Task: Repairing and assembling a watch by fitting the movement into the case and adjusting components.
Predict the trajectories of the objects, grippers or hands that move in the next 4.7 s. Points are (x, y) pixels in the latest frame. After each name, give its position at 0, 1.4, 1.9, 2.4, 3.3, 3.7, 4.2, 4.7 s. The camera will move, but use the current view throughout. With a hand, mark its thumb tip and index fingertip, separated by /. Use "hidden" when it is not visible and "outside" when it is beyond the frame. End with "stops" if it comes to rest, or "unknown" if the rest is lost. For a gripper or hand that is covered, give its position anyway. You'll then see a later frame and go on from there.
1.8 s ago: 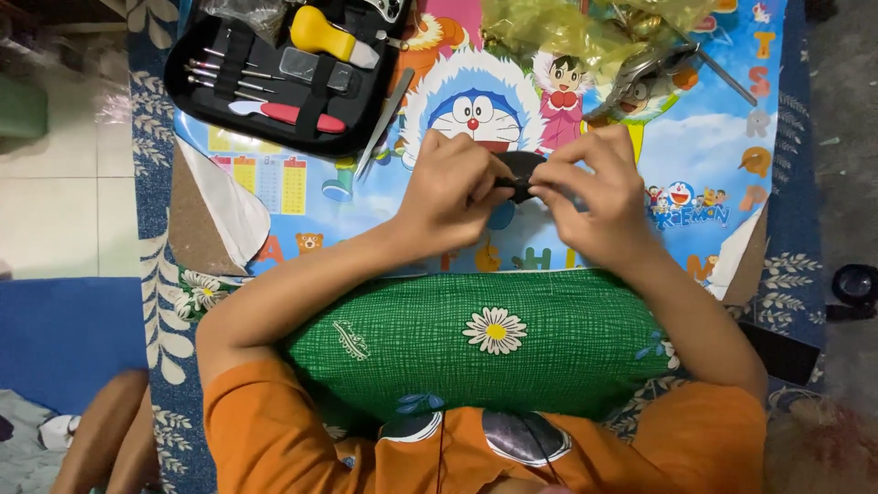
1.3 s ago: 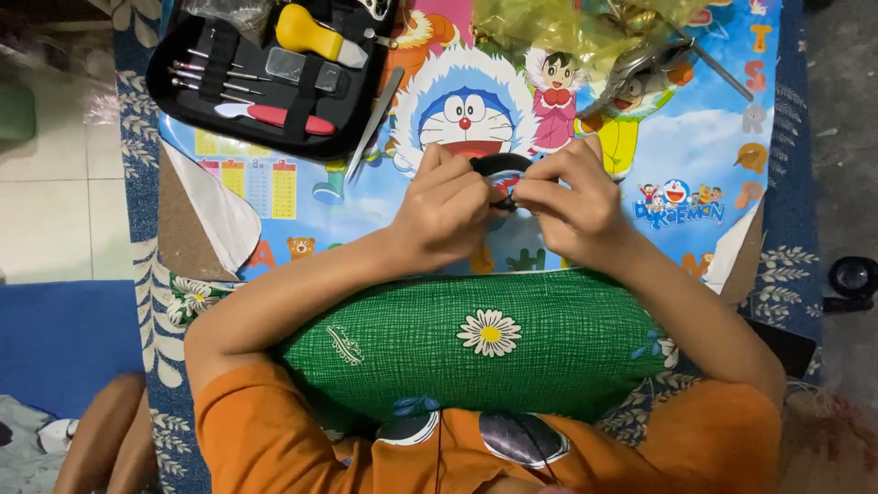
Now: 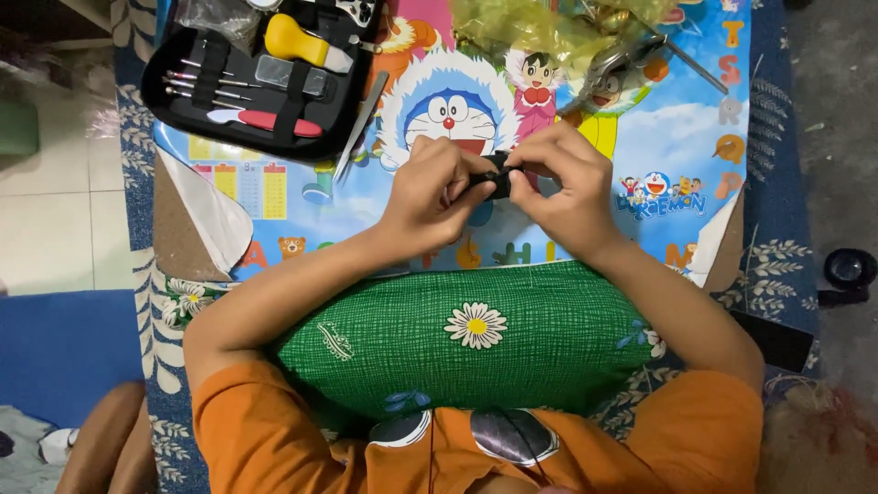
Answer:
black wristwatch: (497, 176) (491, 177) (492, 170) (494, 174) (496, 202) (504, 193) (484, 184) (501, 163)
left hand: (490, 179)/(456, 203) (486, 171)/(459, 206) (483, 173)/(482, 183) (498, 182)/(497, 182) (505, 167)/(497, 187) (496, 177)/(494, 195) (487, 172)/(482, 185) (483, 157)/(500, 157)
right hand: (510, 169)/(508, 164) (515, 171)/(501, 173) (513, 174)/(513, 169) (511, 176)/(510, 182) (505, 190)/(501, 192) (519, 174)/(516, 178) (494, 169)/(494, 169) (501, 162)/(518, 150)

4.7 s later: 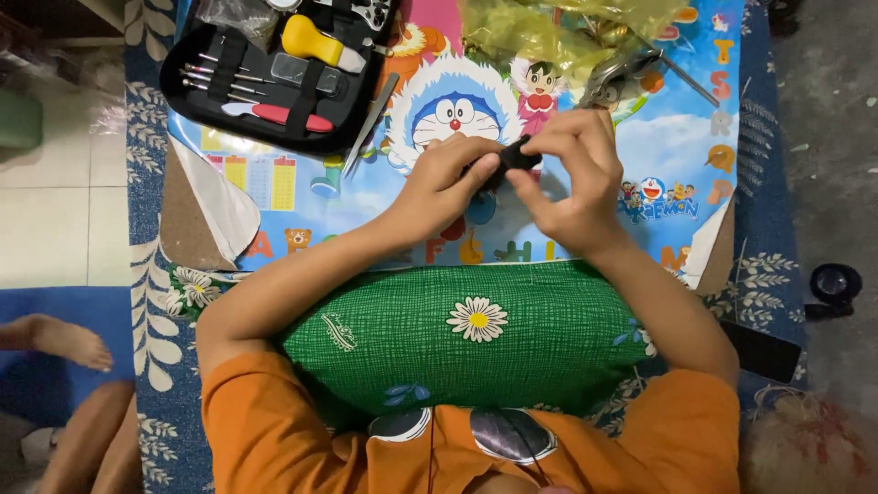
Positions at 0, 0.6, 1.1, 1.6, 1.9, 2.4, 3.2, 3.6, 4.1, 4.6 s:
black wristwatch: (509, 162) (505, 154) (505, 169) (510, 169) (524, 164) (520, 164) (524, 174) (542, 168) (524, 172) (513, 166)
left hand: (492, 157)/(506, 158) (498, 167)/(513, 153) (501, 172)/(513, 164) (504, 175)/(516, 171) (511, 170)/(522, 156) (519, 168)/(512, 182) (527, 177)/(537, 219) (519, 164)/(525, 182) (505, 166)/(513, 168) (514, 181)/(516, 155)
right hand: (509, 161)/(525, 149) (519, 152)/(523, 151) (529, 156)/(528, 159) (529, 159)/(534, 161) (540, 151)/(544, 154) (530, 160)/(539, 163) (538, 159)/(542, 167) (541, 156)/(545, 158) (547, 156)/(549, 149) (537, 178)/(540, 141)

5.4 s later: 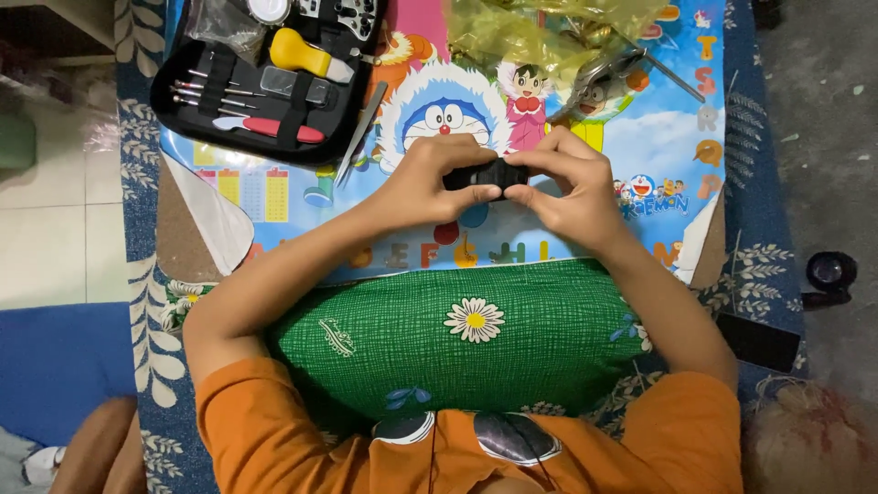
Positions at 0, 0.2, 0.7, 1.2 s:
right hand: (506, 186)/(509, 156) (506, 188)/(509, 160) (508, 182)/(527, 101) (504, 188)/(510, 125)

